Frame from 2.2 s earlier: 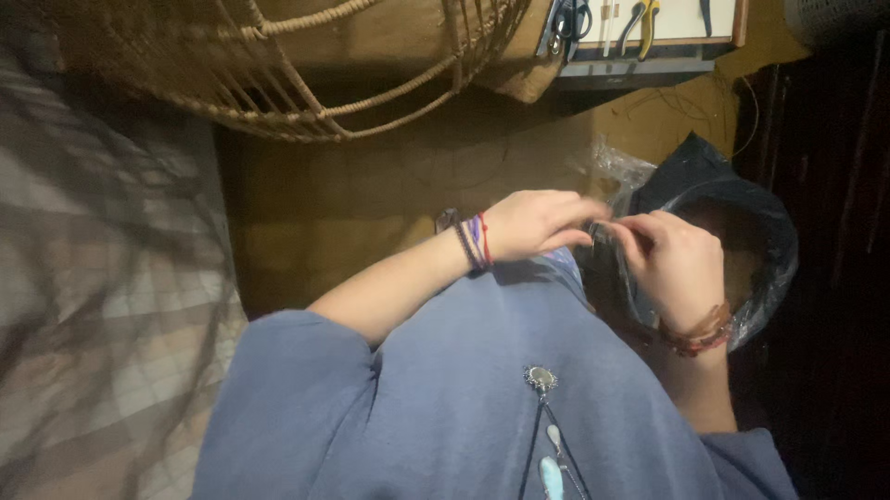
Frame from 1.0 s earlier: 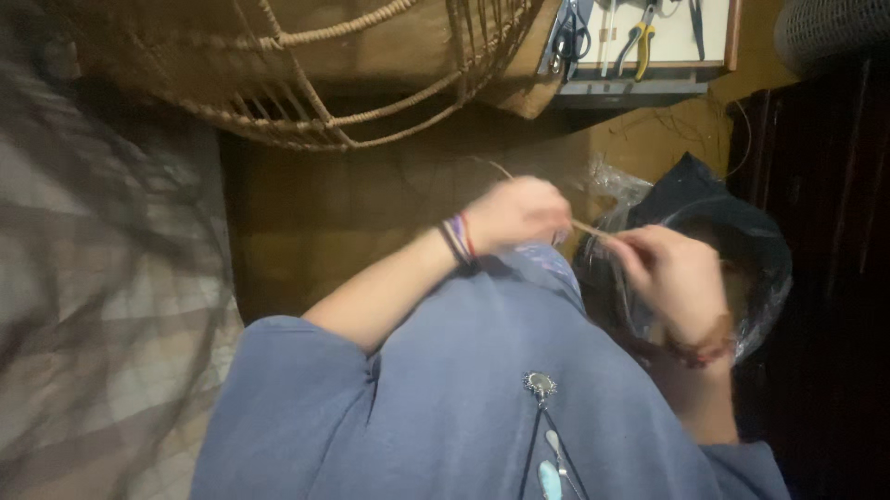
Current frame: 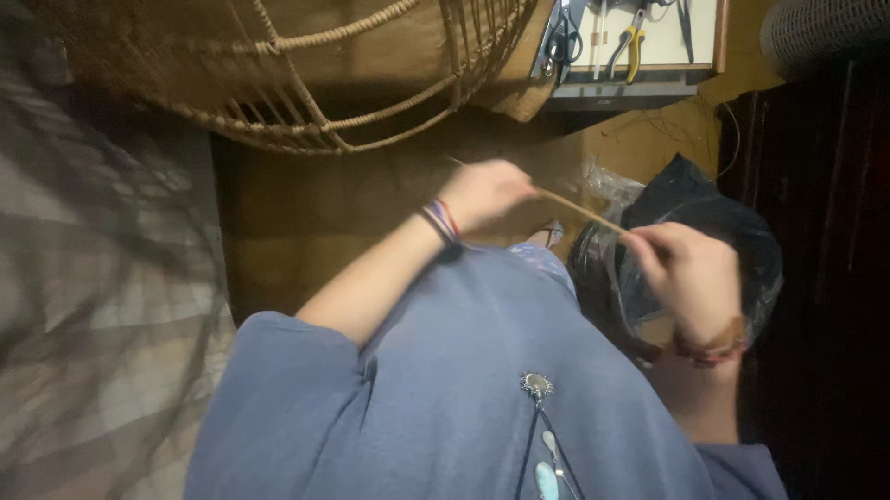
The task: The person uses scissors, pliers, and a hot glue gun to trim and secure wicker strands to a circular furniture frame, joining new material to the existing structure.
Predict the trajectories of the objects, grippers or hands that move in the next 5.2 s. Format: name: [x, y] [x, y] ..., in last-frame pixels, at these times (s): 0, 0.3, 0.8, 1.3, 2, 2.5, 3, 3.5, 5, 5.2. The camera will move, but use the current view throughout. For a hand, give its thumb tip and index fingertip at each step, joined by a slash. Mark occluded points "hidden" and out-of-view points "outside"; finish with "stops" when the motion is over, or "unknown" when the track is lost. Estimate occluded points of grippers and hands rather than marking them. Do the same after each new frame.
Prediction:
long wicker strand: [581, 211] [581, 223] [572, 235] [578, 240] [546, 202] [533, 191] [563, 162] [577, 115] [548, 107] [526, 151]
black-handled scissors: [565, 36] [565, 36] [565, 36] [565, 36] [565, 36] [565, 36] [565, 36] [565, 36] [593, 123] [633, 133]
left hand: [533, 190]/[527, 188] [555, 239]/[565, 212] [561, 252]/[575, 217] [568, 258]/[570, 237] [455, 189]/[435, 191] [427, 188]/[417, 187] [467, 172]/[458, 178] [518, 153]/[507, 130] [494, 118]/[500, 130] [466, 159]/[468, 174]
right hand: [630, 236]/[631, 238] [609, 236]/[614, 238] [584, 243]/[588, 243] [588, 243]/[592, 241] [618, 238]/[620, 240] [615, 233]/[616, 235] [639, 176]/[639, 181] [645, 89]/[650, 96] [568, 136]/[581, 126] [591, 132]/[615, 132]

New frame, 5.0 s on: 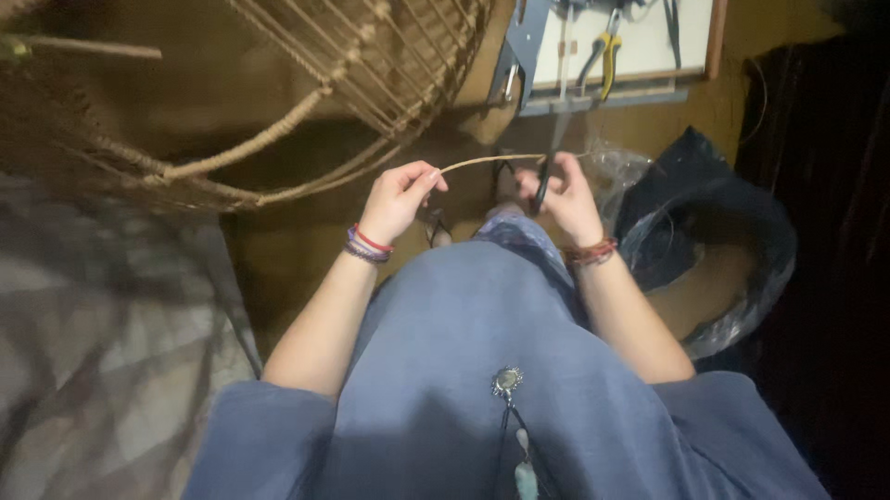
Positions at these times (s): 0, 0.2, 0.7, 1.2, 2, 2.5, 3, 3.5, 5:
long wicker strand: [494, 158] [474, 204] [506, 250] [539, 291] [537, 307] [551, 276] [615, 113] [623, 2] [214, 143]
black-handled scissors: [548, 167] [590, 179] [574, 269] [559, 303] [579, 307] [602, 286] [642, 121] [641, 75] [641, 75]
yellow-handled pliers: [605, 53] [605, 53] [605, 53] [605, 53] [605, 53] [605, 53] [605, 53] [609, 40] [322, 177]
left hand: [436, 174]/[443, 186] [409, 220]/[413, 234] [469, 262]/[482, 260] [496, 297]/[506, 300] [492, 304]/[501, 311] [518, 275]/[524, 280] [589, 137]/[595, 149] [600, 60]/[626, 23] [207, 167]/[247, 176]
right hand: [522, 181]/[541, 161] [546, 178]/[573, 173] [518, 288]/[550, 263] [528, 356]/[533, 302] [540, 351]/[550, 296] [564, 310]/[573, 299] [637, 148]/[658, 133] [605, 68]/[624, 47] [358, 234]/[317, 207]

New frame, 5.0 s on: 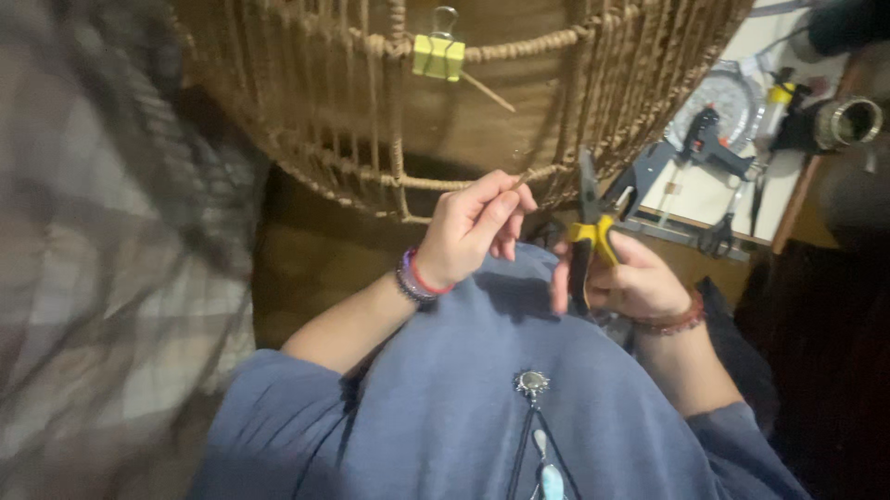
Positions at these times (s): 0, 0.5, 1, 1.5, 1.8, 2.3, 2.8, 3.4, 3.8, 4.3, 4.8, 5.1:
long wicker strand: [526, 178] [515, 190] [499, 210] [491, 197] [487, 197] [480, 199] [479, 198] [486, 199] [480, 198] [467, 129] [444, 136] [434, 156]
yellow-handled pliers: [590, 233] [591, 228] [574, 244] [567, 229] [569, 218] [562, 217] [558, 220] [554, 215] [557, 217] [656, 177] [641, 157] [602, 157]
short wicker strand end: [488, 92] [488, 92] [488, 92] [488, 92] [488, 92] [488, 92] [488, 92] [488, 92] [488, 92] [488, 92] [473, 102] [470, 105]
left hand: [512, 193]/[531, 210] [508, 196]/[523, 207] [521, 222]/[512, 245] [518, 216]/[491, 252] [515, 213]/[492, 236] [500, 221]/[489, 241] [498, 215]/[485, 240] [492, 212]/[493, 223] [497, 205]/[491, 233] [500, 114]/[503, 116] [484, 133]/[498, 131] [471, 146]/[474, 156]
right hand: [584, 287]/[550, 252] [581, 254]/[578, 200] [586, 268]/[575, 222] [584, 244]/[579, 215] [589, 232]/[573, 190] [579, 226]/[566, 177] [560, 233]/[574, 211] [579, 238]/[574, 213] [586, 244]/[576, 210] [664, 207]/[636, 155] [667, 187]/[637, 133] [627, 187]/[594, 140]

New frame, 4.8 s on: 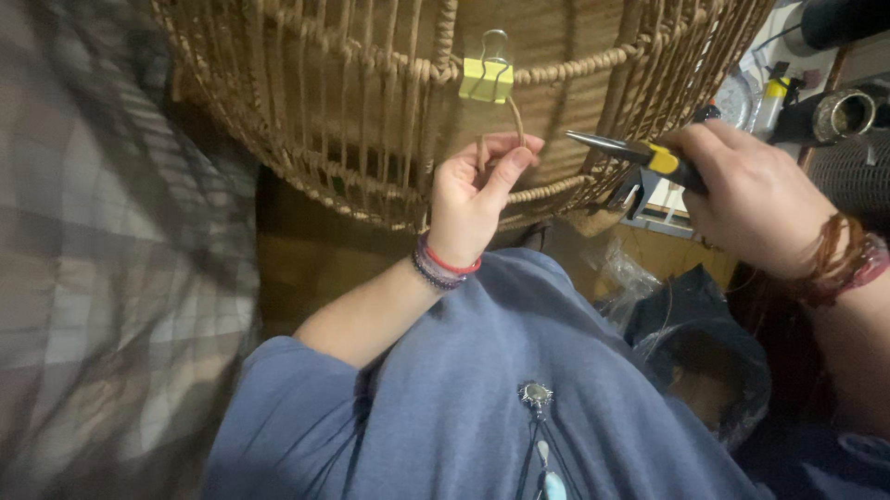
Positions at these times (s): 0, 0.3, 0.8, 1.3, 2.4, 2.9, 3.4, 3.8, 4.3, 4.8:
long wicker strand: [483, 156] [475, 176] [459, 177] [460, 187] [462, 182] [456, 180] hidden hidden hidden hidden
yellow-handled pliers: [659, 160] [615, 162] [572, 161] [572, 172] [569, 183] [599, 181] [585, 83] [519, 27] outside [558, 11]
yellow binder clip: [487, 79] [487, 79] [487, 79] [487, 79] [487, 79] [487, 79] [487, 79] [478, 73] outside [494, 57]
short wicker strand end: [517, 122] [518, 126] [515, 128] [514, 132] [517, 137] [526, 132] [520, 119] [516, 109] [505, 102] [505, 110]
left hand: [526, 151]/[537, 148] [514, 166]/[514, 174] [491, 168]/[497, 185] [497, 174]/[502, 177] [504, 177]/[502, 172] [490, 171]/[499, 174] [501, 161]/[532, 132] [515, 146]/[533, 137] [512, 166]/[541, 153] [499, 171]/[526, 154]
right hand: [701, 195]/[669, 142] [663, 197]/[627, 151] [598, 189]/[610, 160] [600, 207]/[587, 158] [609, 209]/[597, 185] [618, 223]/[625, 176] [609, 101]/[569, 32] [494, 69]/[510, 23] outside [513, 51]/[560, 14]

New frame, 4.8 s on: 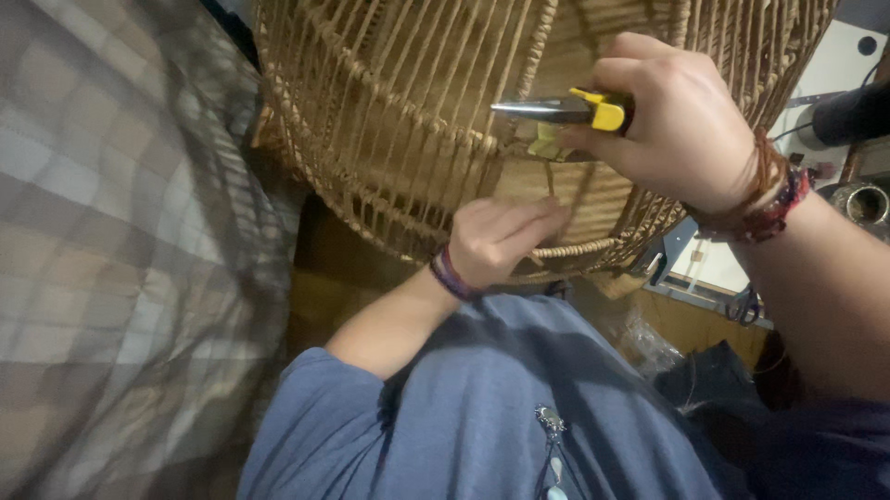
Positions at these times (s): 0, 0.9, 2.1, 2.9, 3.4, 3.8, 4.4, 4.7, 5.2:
long wicker strand: hidden hidden [771, 234] [774, 217] [859, 223] [878, 234] [874, 241] stops
yellow-handled pliers: [598, 111] [624, 192] [763, 253] [823, 253] [884, 254] hidden hidden hidden hidden
hot glue gun: [738, 222] [738, 222] [738, 222] [739, 220] outside outside outside outside outside
yellow binder clip: [545, 140] [527, 153] stops
left hand: [542, 228]/[565, 217] [563, 261]/[581, 256] [764, 236]/[764, 237] [767, 230]/[772, 231] [852, 236]/[847, 244] [875, 248]/[868, 251] stops
right hand: [560, 136]/[599, 113] [651, 203]/[616, 147] [780, 257]/[788, 254] [740, 229]/[755, 220] outside outside outside outside outside

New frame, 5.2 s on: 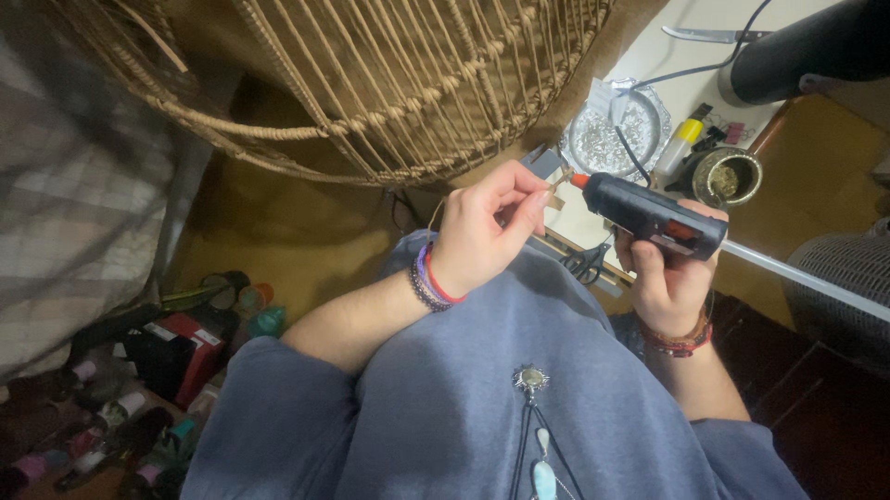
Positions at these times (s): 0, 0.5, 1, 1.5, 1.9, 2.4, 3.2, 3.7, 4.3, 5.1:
long wicker strand: [553, 185] [553, 184] [550, 181] [548, 164] [451, 146] [218, 124] [161, 96] [167, 88] [164, 86] [169, 72]
hot glue gun: [652, 217] [646, 218] [625, 230] [615, 183] [591, 149] hidden hidden hidden hidden hidden
short wicker strand end: [161, 44] [161, 44] [161, 44] [161, 44] [161, 44] [161, 44] [149, 15] [162, 17] [171, 17] [160, 14]
left hand: [544, 195]/[549, 196] [541, 196]/[547, 198] [541, 190]/[546, 196] [535, 175]/[546, 184] [440, 163]/[453, 164] [215, 141]/[233, 145] [159, 116]/[166, 94] [165, 105]/[174, 77] [162, 102]/[171, 78] [147, 79]/[162, 78]
right hand: [641, 236]/[665, 210] [641, 239]/[679, 217] [612, 244]/[655, 226] [611, 204]/[640, 178] [602, 166]/[608, 134] [452, 116]/[464, 139] [160, 45]/[174, 48] [178, 52]/[186, 47] [178, 49]/[198, 50] [168, 50]/[191, 53]

